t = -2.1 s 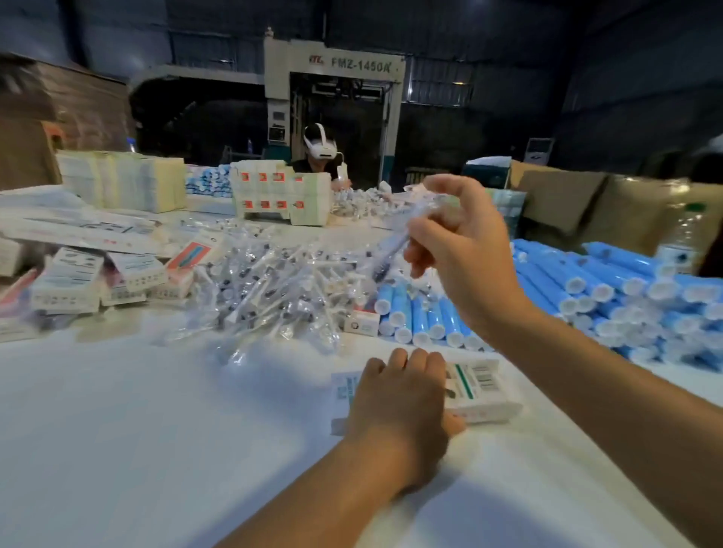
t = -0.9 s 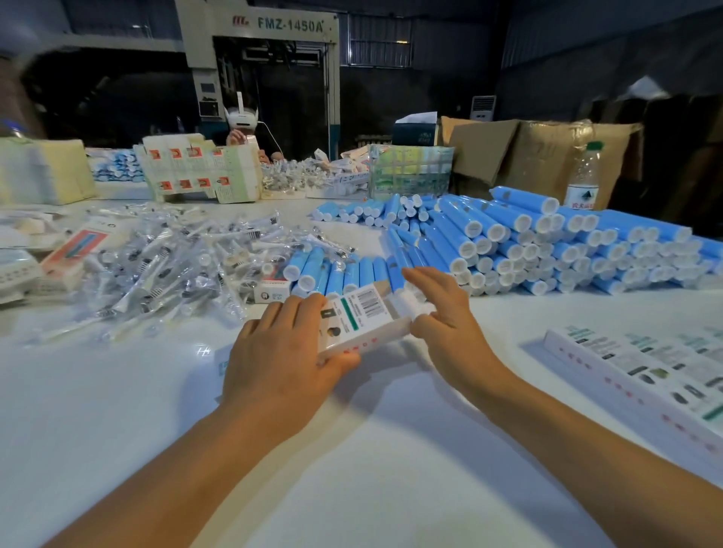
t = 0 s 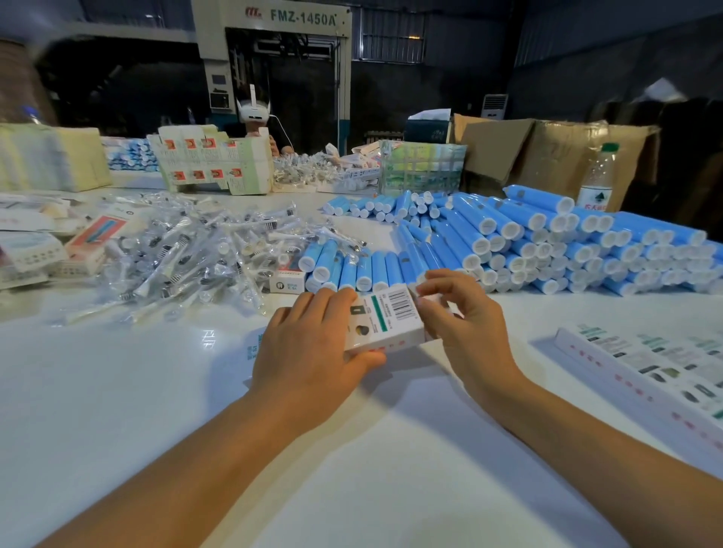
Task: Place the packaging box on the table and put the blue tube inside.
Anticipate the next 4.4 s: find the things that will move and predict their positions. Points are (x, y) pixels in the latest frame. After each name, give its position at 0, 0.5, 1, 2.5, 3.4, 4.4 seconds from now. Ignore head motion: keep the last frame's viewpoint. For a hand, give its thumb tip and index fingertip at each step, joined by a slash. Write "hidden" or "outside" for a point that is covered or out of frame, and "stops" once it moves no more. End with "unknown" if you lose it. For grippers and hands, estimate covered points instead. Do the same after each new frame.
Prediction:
white packaging box: (339, 332) (325, 313) (327, 324) (338, 328) (334, 336) (323, 339)
left hand: (387, 344)/(356, 285) (366, 331)/(328, 282) (369, 343)/(335, 295) (367, 357)/(344, 296) (363, 369)/(347, 304) (359, 373)/(337, 310)
right hand: (414, 297)/(414, 293) (408, 299)/(392, 289) (409, 310)/(391, 290) (413, 297)/(391, 290) (409, 312)/(390, 309) (403, 309)/(404, 325)

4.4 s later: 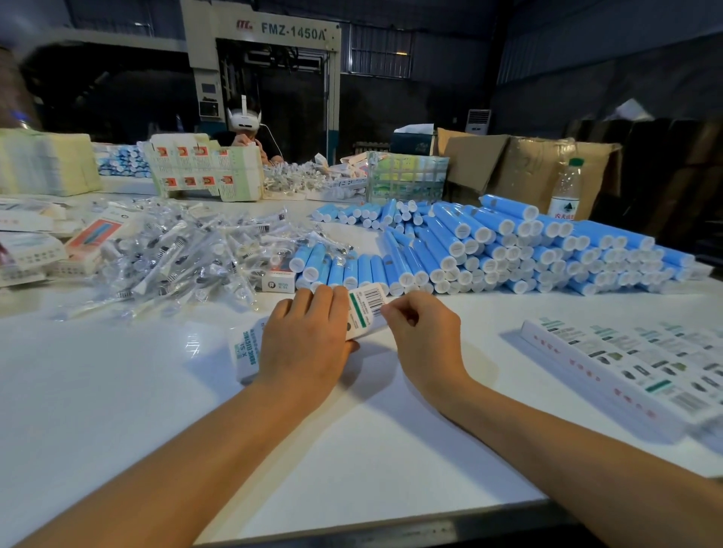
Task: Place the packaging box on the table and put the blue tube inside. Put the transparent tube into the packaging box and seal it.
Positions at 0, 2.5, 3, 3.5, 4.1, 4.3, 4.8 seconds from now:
white packaging box: (313, 331) hidden hidden hidden (610, 361) stops
white packaging box: hidden hidden hidden hidden (363, 282) (360, 299) (328, 323)

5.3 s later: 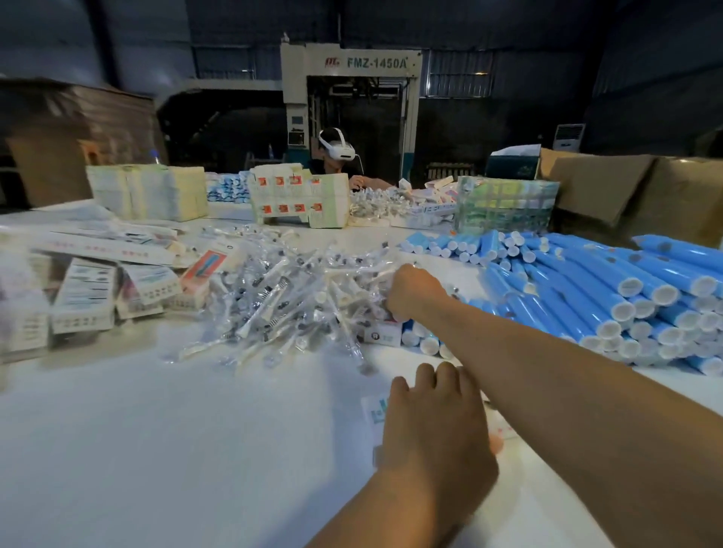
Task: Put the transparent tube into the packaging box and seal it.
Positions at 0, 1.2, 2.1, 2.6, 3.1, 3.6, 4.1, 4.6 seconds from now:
white packaging box: (429, 420) (497, 403) (501, 421) (478, 435) (494, 431) (503, 408) (516, 410) (499, 378)
transparent wrapped tube: hidden hidden hidden hidden (442, 284) (601, 383) hidden hidden
left hand: (483, 415)/(468, 372) (527, 424)/(487, 349) (547, 438)/(507, 362) (517, 448)/(496, 385) (525, 455)/(511, 395) (540, 430)/(498, 353) (552, 431)/(511, 355) (526, 404)/(470, 342)
right hand: (404, 304)/(404, 301) (607, 361)/(633, 357) (680, 334)/(646, 364) (384, 352)/(394, 353) (445, 294)/(448, 276) (652, 370)/(651, 369) (600, 367)/(587, 395) (615, 381)/(600, 356)

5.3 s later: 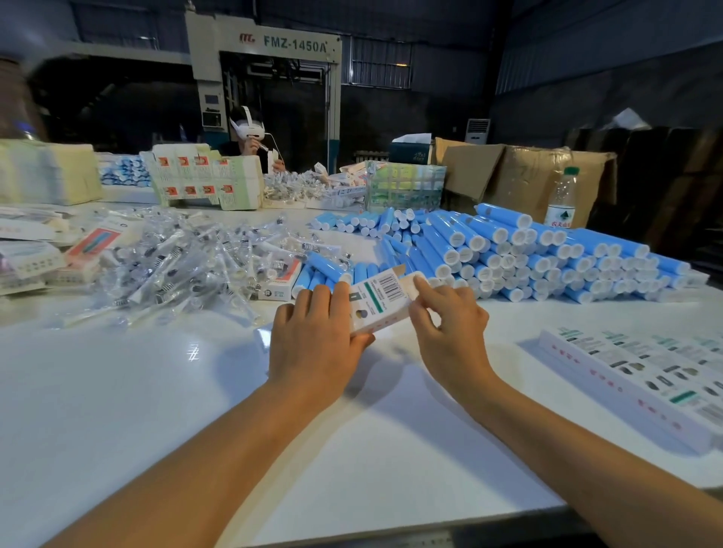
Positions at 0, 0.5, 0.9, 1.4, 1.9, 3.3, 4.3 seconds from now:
white packaging box: (345, 313) (346, 325) (351, 316) (350, 335) (351, 329) (343, 319) (341, 325)
left hand: (372, 322)/(340, 273) (377, 341)/(348, 289) (383, 323)/(348, 273) (390, 341)/(364, 288) (370, 357)/(347, 302) (361, 356)/(334, 299) (371, 353)/(346, 299)
right hand: (415, 297)/(408, 273) (412, 296)/(406, 306) (404, 290)/(432, 271) (400, 303)/(393, 299) (418, 295)/(389, 292) (406, 297)/(408, 298) (405, 311)/(410, 319)

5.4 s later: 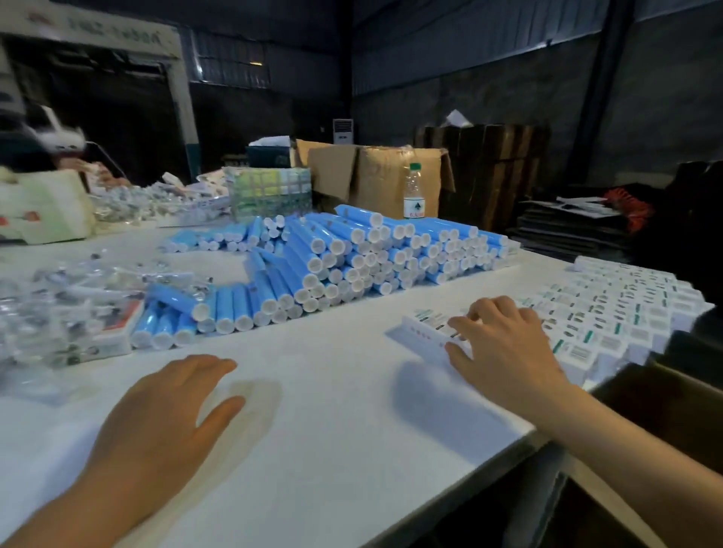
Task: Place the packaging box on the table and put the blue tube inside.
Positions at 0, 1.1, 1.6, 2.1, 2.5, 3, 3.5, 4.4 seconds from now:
white packaging box: (480, 350) hidden hidden hidden (456, 349) stops
white packaging box: hidden hidden outside outside (183, 328) (199, 354) (198, 382) (190, 359)
blue tube: (179, 301) (179, 301) (179, 301) (179, 301) (179, 301) (179, 301) (179, 301) (319, 267)

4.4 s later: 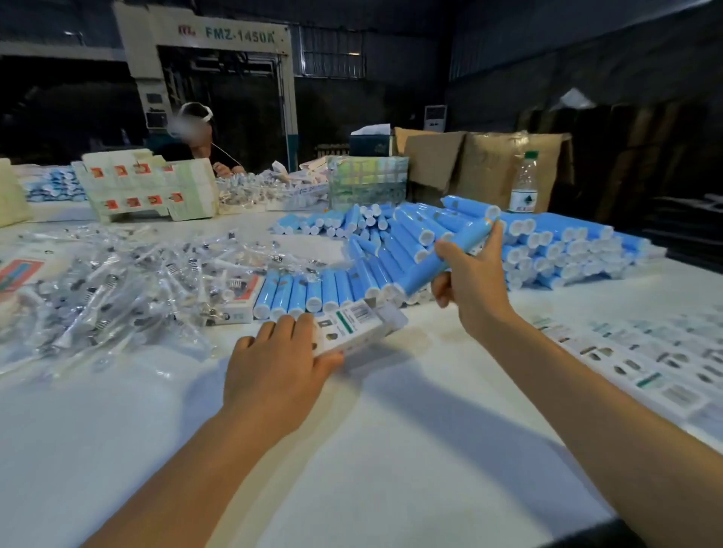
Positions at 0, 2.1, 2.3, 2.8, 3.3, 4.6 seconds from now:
white packaging box: (316, 337) (322, 359) (322, 340) (336, 336) (320, 331) (323, 354)
transparent wrapped tube: hidden (291, 242) (414, 271) hidden hidden hidden
left hand: (339, 344)/(313, 308) (341, 364)/(312, 334) (340, 345)/(312, 306) (355, 350)/(323, 308) (344, 343)/(308, 306) (365, 352)/(332, 304)
right hand: (436, 246)/(493, 214) (285, 246)/(285, 203) (420, 256)/(424, 248) (386, 289)/(384, 306) (380, 306)/(370, 319) (380, 323)/(376, 337)

